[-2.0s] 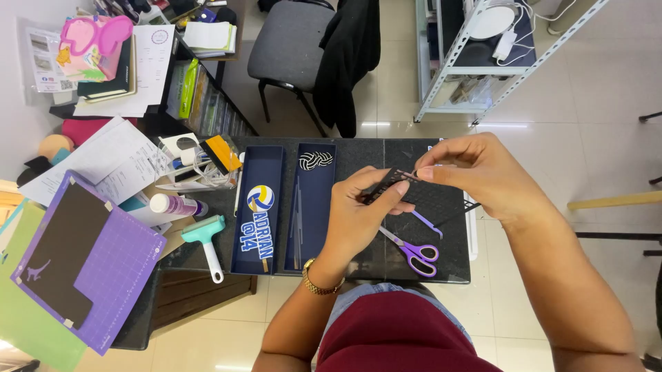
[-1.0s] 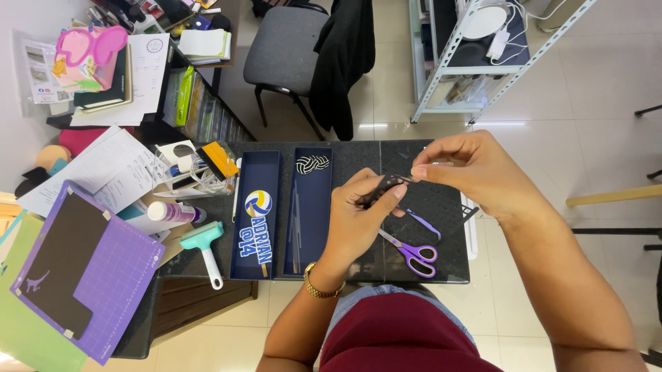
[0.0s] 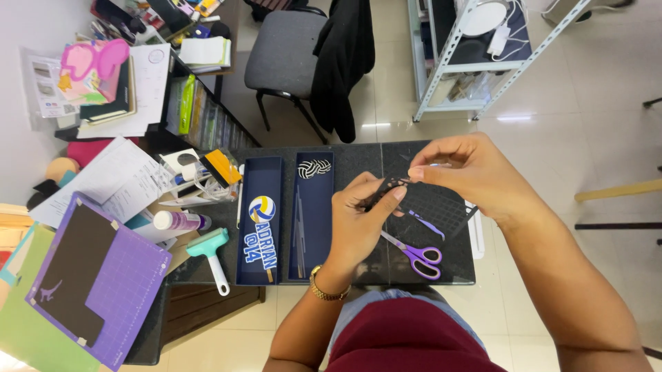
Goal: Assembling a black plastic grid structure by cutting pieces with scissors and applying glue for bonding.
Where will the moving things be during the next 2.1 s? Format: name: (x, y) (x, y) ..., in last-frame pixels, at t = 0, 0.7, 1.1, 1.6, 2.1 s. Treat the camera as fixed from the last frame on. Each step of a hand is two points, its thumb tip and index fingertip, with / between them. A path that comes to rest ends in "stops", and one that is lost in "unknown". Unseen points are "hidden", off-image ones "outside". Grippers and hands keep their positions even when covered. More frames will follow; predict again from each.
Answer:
black grid net cutout: (426, 207) (635, 227) (609, 176) (603, 69) (630, 58)
left hand: (405, 191)/(403, 180) (591, 214)/(589, 216) (583, 168)/(588, 178) (585, 71)/(583, 70) (612, 58)/(612, 59)
right hand: (412, 177)/(411, 170) (628, 203)/(613, 190) outside outside outside

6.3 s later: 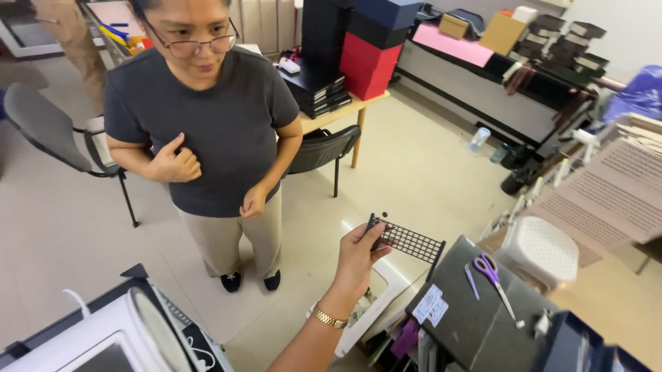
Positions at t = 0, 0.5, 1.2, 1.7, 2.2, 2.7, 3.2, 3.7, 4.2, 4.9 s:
black grid net cutout: (405, 241) (361, 198) (341, 110) (436, 74) (509, 86) (586, 123) (630, 165) (644, 203) outside outside
left hand: (383, 226)/(386, 228) (345, 187)/(348, 190) (329, 103)/(330, 107) (433, 66)/(434, 68) (514, 82)/(510, 84) (593, 124)/(588, 125) (641, 174)/(639, 175) (656, 214)/(652, 214) outside outside

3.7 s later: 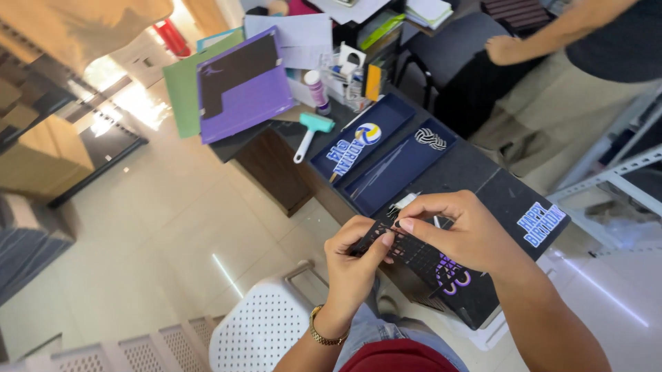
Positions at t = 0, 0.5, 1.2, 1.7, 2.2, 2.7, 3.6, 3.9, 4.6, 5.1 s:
black grid net cutout: (412, 249) (401, 137) (387, 111) (384, 112) (385, 111) (386, 113) (388, 112) (389, 111) (416, 133) (468, 197)
left hand: (391, 232)/(394, 234) (392, 123)/(393, 128) (384, 105)/(388, 106) (381, 104)/(386, 107) (382, 100)/(386, 104) (382, 103)/(386, 106) (386, 103)/(391, 108) (386, 102)/(390, 107) (411, 122)/(414, 128) (469, 203)/(468, 199)
right hand: (403, 223)/(390, 230) (406, 108)/(397, 108) (394, 77)/(386, 80) (394, 79)/(387, 82) (392, 80)/(384, 84) (393, 83)/(384, 86) (397, 79)/(386, 83) (397, 77)/(387, 79) (420, 116)/(415, 110) (476, 193)/(472, 187)

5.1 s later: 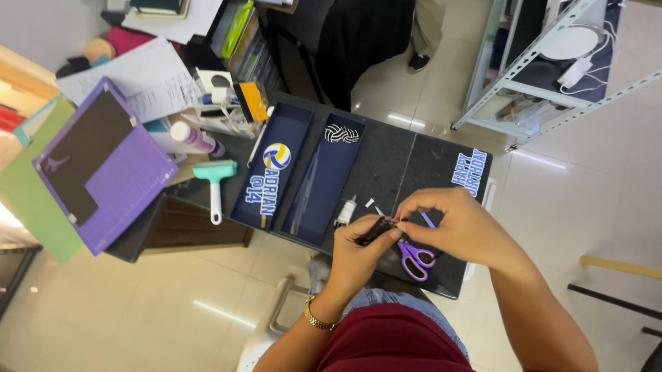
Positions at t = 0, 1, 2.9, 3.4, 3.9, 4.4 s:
black grid net cutout: (398, 232) (435, 288) hidden hidden (334, 223) (290, 250)
left hand: (403, 234)/(400, 229) (432, 282)/(433, 282) unknown
right hand: (404, 231)/(398, 226) (433, 277)/(429, 279) unknown

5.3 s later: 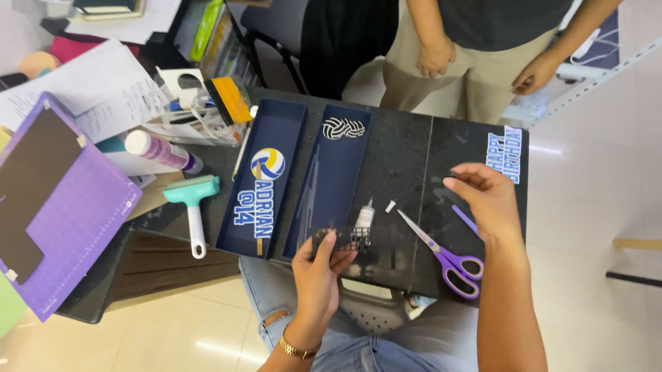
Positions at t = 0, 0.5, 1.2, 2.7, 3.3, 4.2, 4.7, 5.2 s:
black grid net cutout: (343, 240) (383, 239) (392, 248) (397, 244) (397, 245) (390, 242) (379, 246) (392, 251)
black player silhouette cutout: hidden hidden hidden hidden hidden hidden (406, 273) (431, 267)
left hand: (332, 235)/(337, 237) (360, 235)/(362, 232) (372, 242)/(374, 236) (379, 239)/(379, 233) (377, 240)/(379, 234) (371, 237)/(375, 236) (362, 236)/(365, 233) (394, 243)/(393, 242)
right hand: (447, 183)/(454, 173) (417, 252)/(425, 248) (410, 255)/(432, 243) (408, 253)/(425, 239) (409, 254)/(424, 239) (413, 257)/(420, 243) (420, 272)/(423, 261) (451, 293)/(458, 284)

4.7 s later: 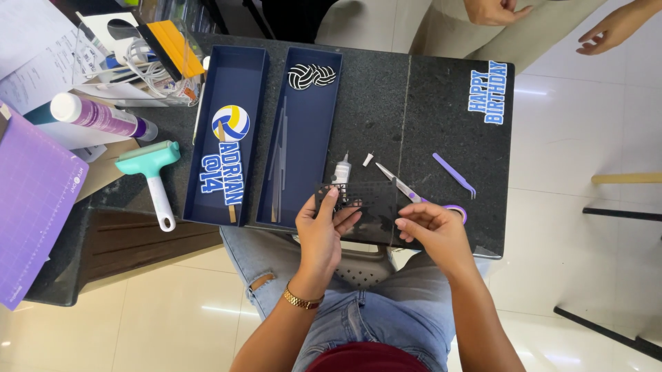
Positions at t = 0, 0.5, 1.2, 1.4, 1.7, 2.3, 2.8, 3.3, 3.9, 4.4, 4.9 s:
black grid net cutout: (354, 203) (368, 207) (394, 149) (411, 127) (411, 128) (401, 131) stops
black player silhouette cutout: (385, 227) (408, 220) (482, 207) (484, 208) (488, 215) (485, 211) (454, 210) (448, 239) (439, 263) (435, 265) (422, 254)
left hand: (335, 193)/(339, 189) (370, 198)/(370, 197) (396, 143)/(397, 140) (404, 108)/(403, 108) (400, 114)/(400, 112) (390, 124)/(377, 94) (453, 212)/(457, 217) (439, 244)/(438, 249) (435, 271)/(437, 259) (426, 257)/(434, 250) (414, 253)/(409, 215)
right hand: (399, 225)/(402, 213) (429, 244)/(436, 234) (495, 235)/(502, 231) (497, 235)/(503, 231) (500, 237)/(505, 234) (495, 234)/(501, 230) (467, 246)/(482, 237) (466, 251)/(468, 234) (449, 263)/(456, 259) (458, 263)/(454, 259) (534, 241)/(541, 230)

